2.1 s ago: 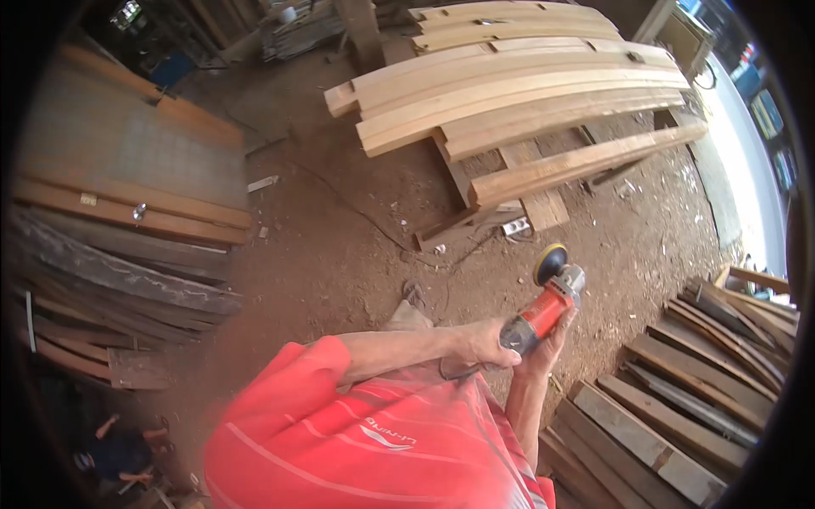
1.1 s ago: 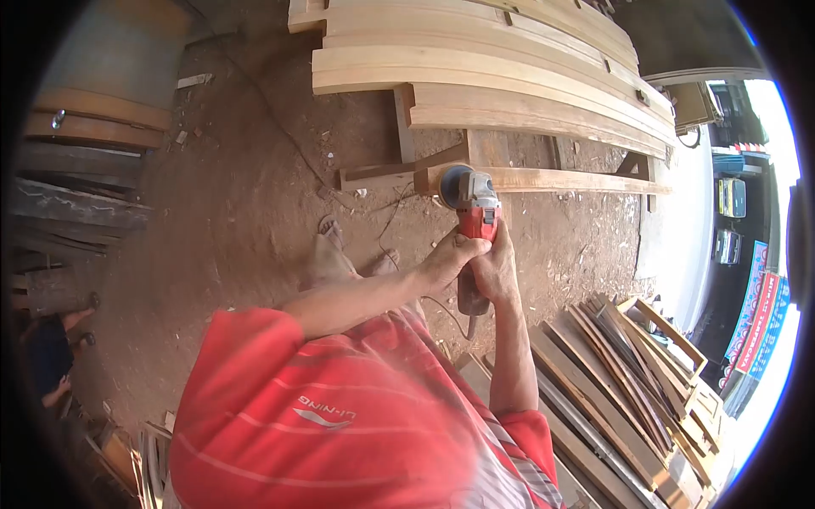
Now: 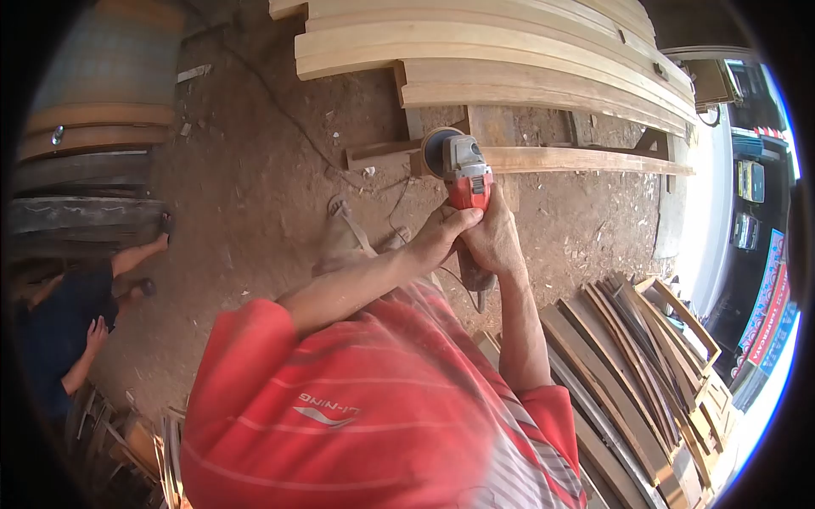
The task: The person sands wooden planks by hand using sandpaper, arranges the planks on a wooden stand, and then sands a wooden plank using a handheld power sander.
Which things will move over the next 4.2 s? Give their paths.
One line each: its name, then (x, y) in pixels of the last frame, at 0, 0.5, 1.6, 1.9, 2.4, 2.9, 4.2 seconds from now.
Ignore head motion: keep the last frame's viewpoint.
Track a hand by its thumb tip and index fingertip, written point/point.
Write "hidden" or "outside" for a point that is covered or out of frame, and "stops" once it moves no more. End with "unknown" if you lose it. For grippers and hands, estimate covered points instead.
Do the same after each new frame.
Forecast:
red handheld power sander: (469, 192) (464, 194) (555, 183) (534, 177) (480, 187) (454, 186) (614, 189)
left hand: (475, 210)/(487, 204) (474, 214)/(489, 203) (416, 181)/(398, 147) (421, 179)/(414, 157) (351, 202)/(339, 176) (298, 241)/(287, 230) (439, 146)/(427, 152)
right hand: (454, 208)/(477, 194) (454, 214)/(476, 196) (545, 196)/(555, 189) (524, 191)/(538, 188) (470, 211)/(490, 196) (443, 208)/(471, 187) (607, 197)/(604, 198)

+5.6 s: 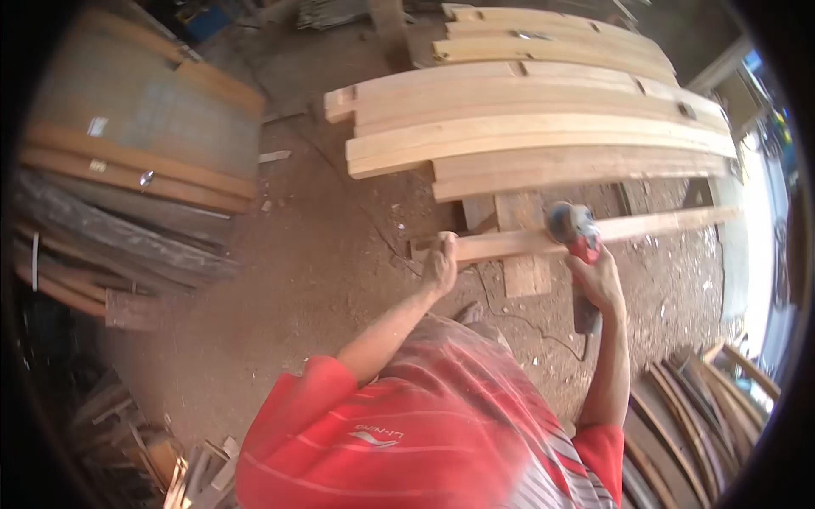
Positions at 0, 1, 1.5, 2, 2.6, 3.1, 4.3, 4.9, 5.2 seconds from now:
red handheld power sander: (585, 249) (618, 257) (569, 258) (461, 282) (597, 267) (615, 260) (671, 234) (657, 234) (644, 238)
left hand: (449, 237)/(452, 238) (337, 330)/(341, 342) (335, 316)/(339, 324) (356, 316)/(361, 321) (456, 248)/(445, 229) (460, 241)/(454, 231) stops
right hand: (572, 258)/(579, 254) (604, 261)/(609, 266) (553, 269)/(562, 273) (448, 303)/(477, 281) (583, 277)/(594, 274) (603, 272)/(613, 268) (663, 233)/(666, 243) (649, 239)/(652, 245) (634, 244)/(636, 248)

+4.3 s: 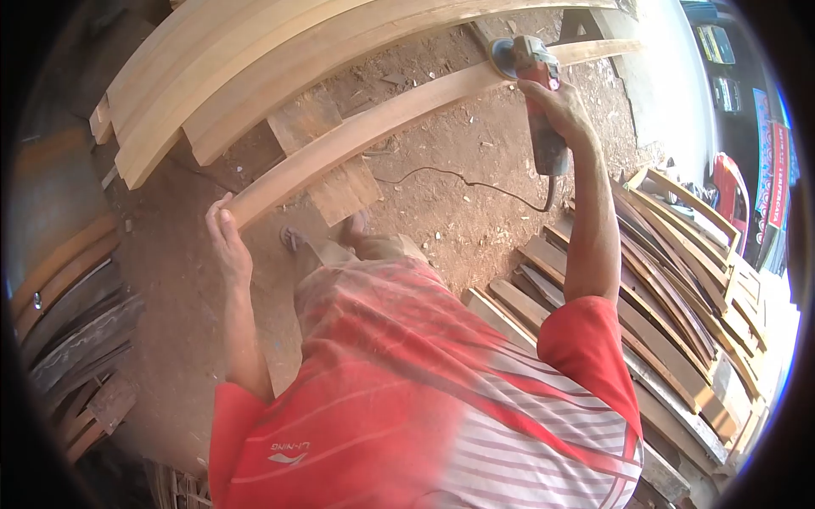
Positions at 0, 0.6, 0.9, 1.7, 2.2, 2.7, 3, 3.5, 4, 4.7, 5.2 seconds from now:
red handheld power sander: (539, 81) (513, 87) (487, 98) (416, 118) (355, 178) (299, 213) (432, 130) (604, 74) (594, 71) (593, 69) (584, 71)
left hand: (222, 212)/(227, 197) (223, 212)/(226, 197) (223, 214)/(227, 197) (214, 227)/(211, 201) (197, 255)/(198, 240) (187, 242)/(191, 223) (211, 201)/(217, 182) (222, 185)/(229, 202) stops
right hand: (523, 83)/(534, 93) (498, 97)/(511, 101) (469, 113)/(481, 113) (404, 150)/(428, 134) (335, 213)/(373, 189) (281, 249)/(328, 217) (408, 161)/(435, 157) (596, 76)/(595, 87) (588, 78)/(586, 81) (582, 76)/(583, 87) (574, 74)/(578, 86)

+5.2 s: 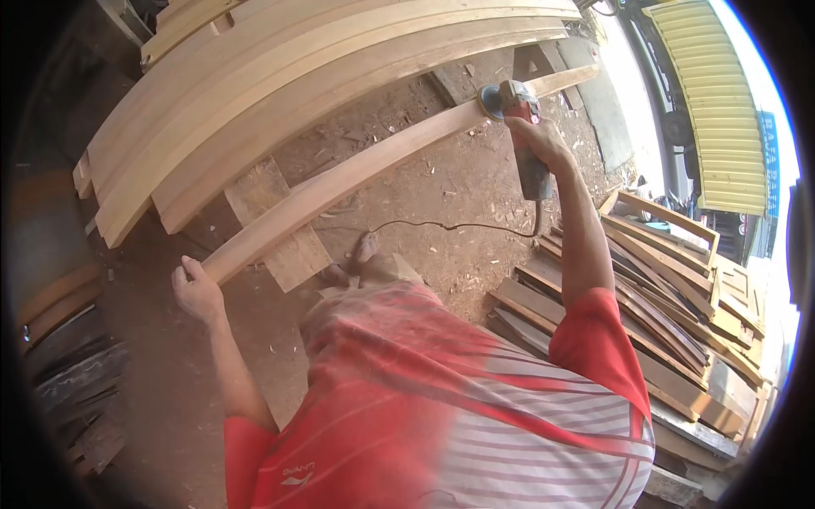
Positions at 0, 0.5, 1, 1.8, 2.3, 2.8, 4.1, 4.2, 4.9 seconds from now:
red handheld power sander: (522, 116) (455, 137) (524, 114) (511, 130) (412, 196) (449, 175) (546, 118) (556, 109) (398, 182)
left hand: (186, 257)/(194, 267) (186, 257)/(196, 270) (405, 198)/(393, 158) (361, 200)/(333, 169) (441, 200)/(443, 187) (468, 181)/(474, 178) (564, 121)/(563, 125) (572, 114)/(570, 118) (417, 188)/(421, 173)
right hand: (510, 121)/(519, 131) (442, 157)/(455, 152) (515, 121)/(519, 125) (506, 144)/(512, 137) (417, 220)/(434, 195) (454, 198)/(467, 177) (544, 129)/(548, 124) (551, 118)/(555, 115) (414, 210)/(426, 186)

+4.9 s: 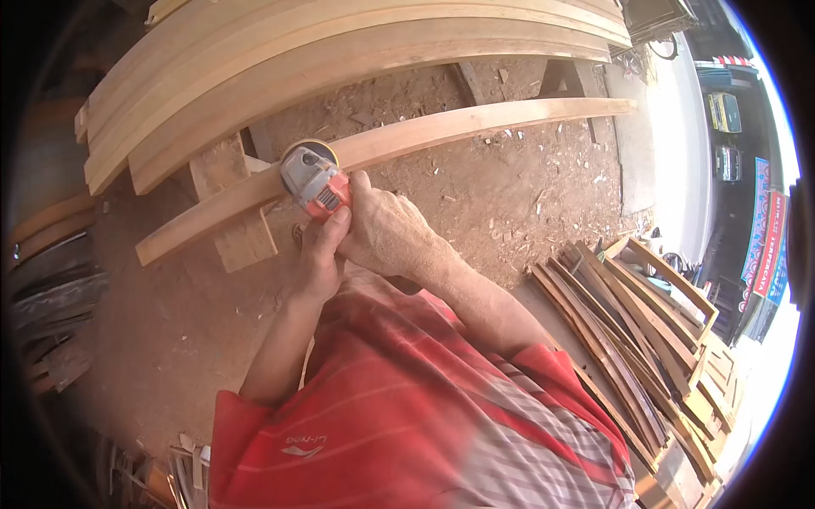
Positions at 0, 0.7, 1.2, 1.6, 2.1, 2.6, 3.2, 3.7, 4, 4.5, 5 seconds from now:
red handheld power sander: (326, 195) (554, 125) (268, 197) (240, 212) (526, 134) (284, 198) (157, 260) (218, 222) (404, 155) (563, 118) (623, 125)
left hand: (339, 207)/(360, 188) (573, 139)/(567, 141) (272, 211)/(297, 189) (242, 225)/(268, 201) (546, 143)/(545, 155) (290, 213)/(320, 200) (155, 274)/(175, 251) (211, 236)/(236, 212) (414, 169)/(431, 165) (571, 128)/(564, 131) (635, 131)/(627, 136)
right hand: (337, 230)/(364, 202) (550, 131)/(552, 126) (270, 225)/(303, 202) (244, 241)/(275, 218) (518, 147)/(527, 141) (278, 227)/(315, 203) (150, 293)/(171, 262) (210, 255)/(242, 233) (399, 179)/(430, 178) (561, 123)/(566, 132) (619, 129)/(621, 137)

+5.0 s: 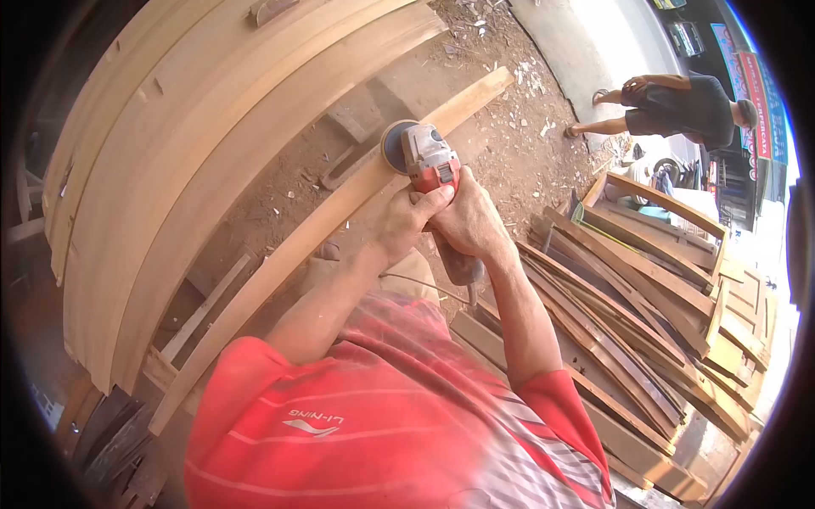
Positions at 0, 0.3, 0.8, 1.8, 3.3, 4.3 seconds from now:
red handheld power sander: (437, 178) (506, 124) (537, 87) (503, 120) (513, 126) (254, 340)
left hand: (447, 193)/(456, 185) (521, 131)/(521, 133) (553, 94)/(557, 110) (519, 125)/(523, 120) (535, 130)/(537, 127) (265, 350)/(271, 315)
right hand: (421, 199)/(450, 188) (501, 135)/(515, 134) (536, 99)/(543, 97) (508, 136)/(516, 127) (510, 140)/(513, 125) (275, 361)/(282, 333)

